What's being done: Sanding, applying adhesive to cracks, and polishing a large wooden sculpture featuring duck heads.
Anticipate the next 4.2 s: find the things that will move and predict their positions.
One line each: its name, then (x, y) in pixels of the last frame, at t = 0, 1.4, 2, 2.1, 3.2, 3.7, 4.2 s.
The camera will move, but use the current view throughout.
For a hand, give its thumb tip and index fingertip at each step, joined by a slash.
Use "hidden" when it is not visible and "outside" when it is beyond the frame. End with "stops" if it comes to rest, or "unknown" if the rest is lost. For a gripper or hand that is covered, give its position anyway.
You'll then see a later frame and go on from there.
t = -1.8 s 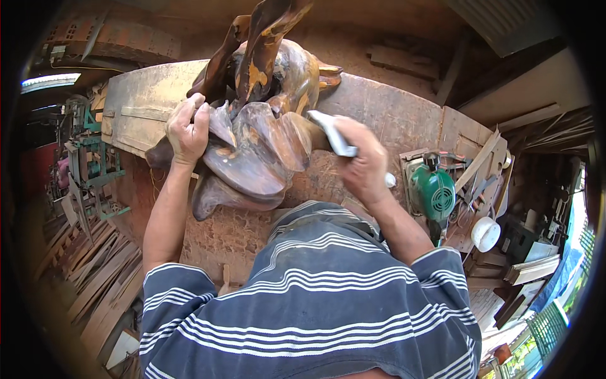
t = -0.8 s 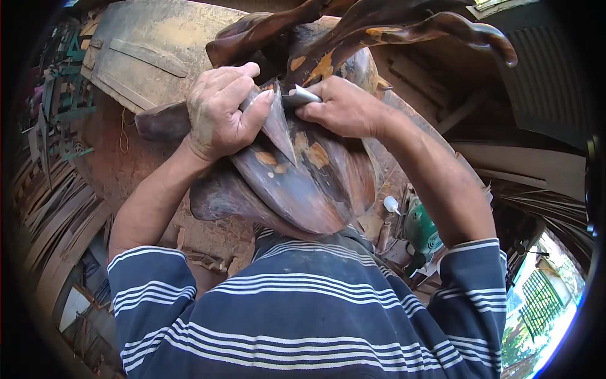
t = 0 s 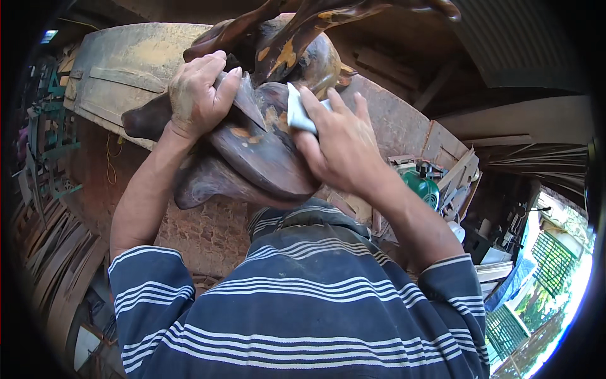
pale grey-white sandpaper sheet: (300, 110) (354, 227) (333, 168) (336, 162) (325, 168) (327, 171) (321, 171)
left hand: (235, 70)/(226, 60) (224, 70)/(219, 57) (204, 74)/(209, 62) (208, 71)/(215, 58) (229, 71)/(222, 64) (241, 62)/(227, 71) (244, 56)/(230, 61)
right hand: (308, 136)/(308, 91) (349, 217)/(335, 190) (341, 184)/(335, 152) (343, 179)/(337, 145) (323, 197)/(325, 158) (308, 208)/(330, 151) (295, 197)/(326, 135)

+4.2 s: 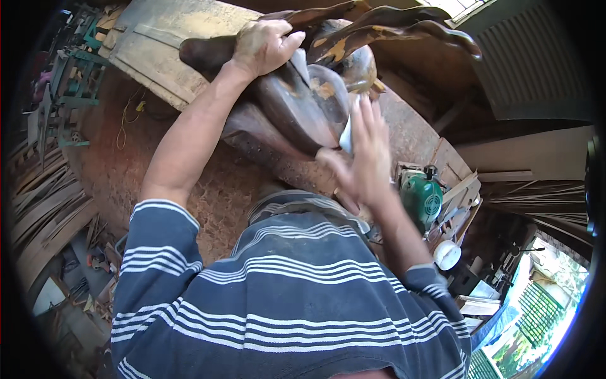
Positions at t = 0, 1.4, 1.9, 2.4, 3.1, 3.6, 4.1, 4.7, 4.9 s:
pale grey-white sandpaper sheet: (347, 133) (366, 153) (344, 135) (355, 152) (347, 143) (345, 132) (369, 140) (357, 123) (351, 117)
left hand: (302, 33)/(287, 36) (269, 35)/(271, 31) (266, 33)/(268, 29) (272, 33)/(271, 30) (272, 30)/(271, 28) (270, 32)/(271, 28) (269, 35)/(269, 30) (289, 31)/(285, 33) (293, 32)/(286, 32)
right hand: (320, 152)/(357, 104) (364, 168)/(377, 137) (336, 148)/(347, 120) (350, 163)/(361, 139) (345, 154)/(354, 125) (342, 149)/(355, 115) (369, 141)/(353, 129) (339, 133)/(364, 103) (341, 128)/(361, 102)

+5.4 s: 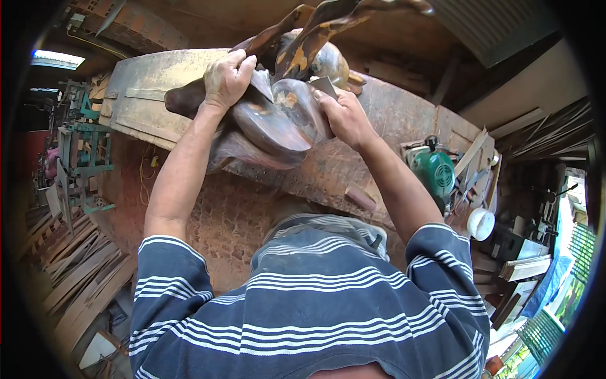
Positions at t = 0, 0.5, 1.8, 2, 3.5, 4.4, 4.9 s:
large carved wooden sculpture: (279, 95) (282, 95) (259, 105) (259, 105) (274, 95) (248, 107) (232, 111)
pale grey-white sandpaper sheet: (323, 89) (332, 97) (318, 191) (292, 197) (220, 154) (188, 68) (278, 104)
left hand: (253, 59)/(245, 67) (253, 61)/(244, 67) (300, 221)/(314, 196) (267, 226)/(277, 210) (242, 156)/(232, 145) (189, 68)/(191, 57) (274, 114)/(274, 105)
right hand: (320, 102)/(312, 92) (327, 106)/(320, 109) (302, 211)/(292, 206) (291, 209)/(292, 206) (415, 29)/(420, 4) (308, 234)/(329, 217) (322, 196)/(357, 157)

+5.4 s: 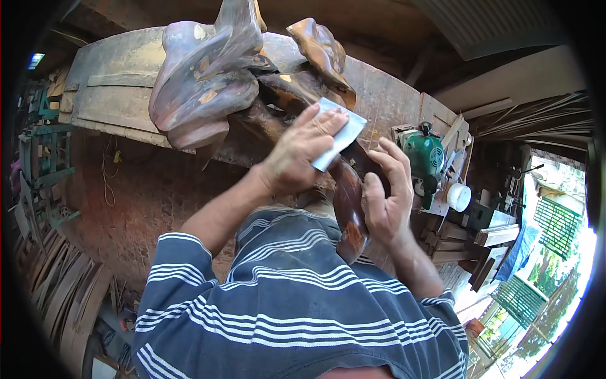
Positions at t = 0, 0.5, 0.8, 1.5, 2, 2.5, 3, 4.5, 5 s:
large carved wooden sculpture: (256, 93) (257, 91) (257, 91) (257, 91) (257, 91) (259, 90) (259, 89) (326, 75) (317, 70)
pale grey-white sandpaper sheet: (338, 133) (328, 167) (331, 160) (341, 162) (353, 148) stops
rolled reddish-brown sandpaper: hidden hidden hidden (364, 177) (402, 177) (368, 158) (345, 120) (336, 175) (334, 168)
left hand: (333, 152)/(335, 137) (318, 183)/(322, 166) (313, 166)/(322, 144) (335, 158)/(332, 162) (243, 185)/(248, 157) (215, 113)/(208, 94) (223, 107)/(217, 87) (324, 153)/(329, 143) (324, 137)/(330, 133)
right hand: (375, 178)/(374, 152) (410, 200)/(415, 204) (378, 197)/(378, 197) (361, 179)/(369, 180) (397, 180)/(404, 171) (356, 160)/(374, 151) (339, 133)/(352, 131) (354, 229)/(382, 209) (342, 218)/(358, 216)

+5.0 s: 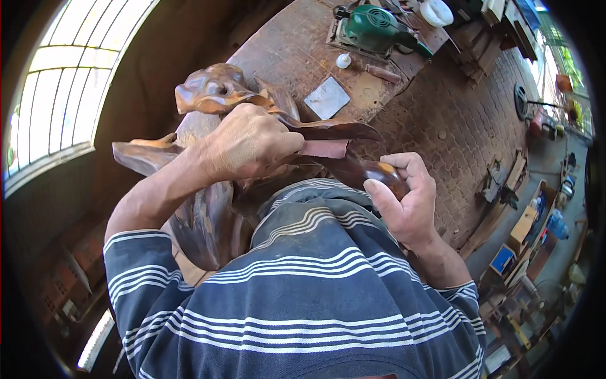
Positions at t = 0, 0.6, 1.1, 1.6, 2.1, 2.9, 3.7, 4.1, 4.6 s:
large carved wooden sculpture: (213, 137) (206, 172) (227, 127) (238, 115) (217, 110) (214, 120) (227, 102) (226, 117) (218, 178)
rolled reddish-brown sandpaper: (325, 149) (331, 141) (241, 151) (269, 151) (324, 131) (316, 145) (307, 137) (340, 149) (330, 135)
left hand: (284, 155)/(283, 148) (286, 146)/(289, 141) (205, 162)/(202, 161) (230, 157)/(234, 153) (292, 148)/(282, 146) (285, 151)/(288, 148) (294, 158)/(272, 150) (310, 164)/(303, 151) (304, 145)/(288, 134)
right hand: (370, 183)/(382, 161) (380, 185)/(391, 161) (374, 194)/(383, 164) (366, 196)/(376, 161) (366, 192)/(375, 157) (372, 195)/(381, 160) (375, 200)/(380, 161) (372, 189)/(376, 155) (379, 175)/(380, 153)

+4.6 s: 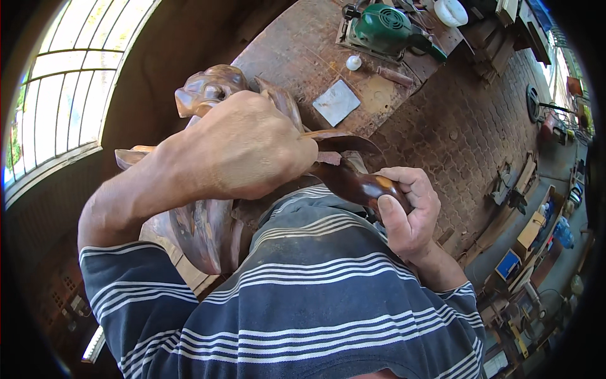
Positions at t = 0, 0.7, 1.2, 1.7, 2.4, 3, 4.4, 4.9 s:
large carved wooden sculpture: (218, 204) (230, 200) (233, 187) (225, 178) (219, 193) (216, 205) (217, 204) (211, 201)
rolled reddish-brown sandpaper: (329, 158) (341, 139) (272, 146) (249, 133) (283, 148) (325, 143) (274, 148) (304, 139)
left hand: (301, 170)/(284, 158) (314, 162)/(308, 158) (254, 156)/(258, 148) (232, 147)/(239, 136) (267, 165)/(260, 157) (302, 157)/(296, 147) (256, 161)/(275, 140) (271, 151)/(269, 148)
right hand: (381, 196)/(383, 171) (386, 185)/(388, 166) (378, 182)/(379, 163) (387, 184)/(385, 162) (397, 191)/(397, 166) (384, 187)/(385, 165) (396, 183)/(394, 155) (396, 189)/(395, 160)

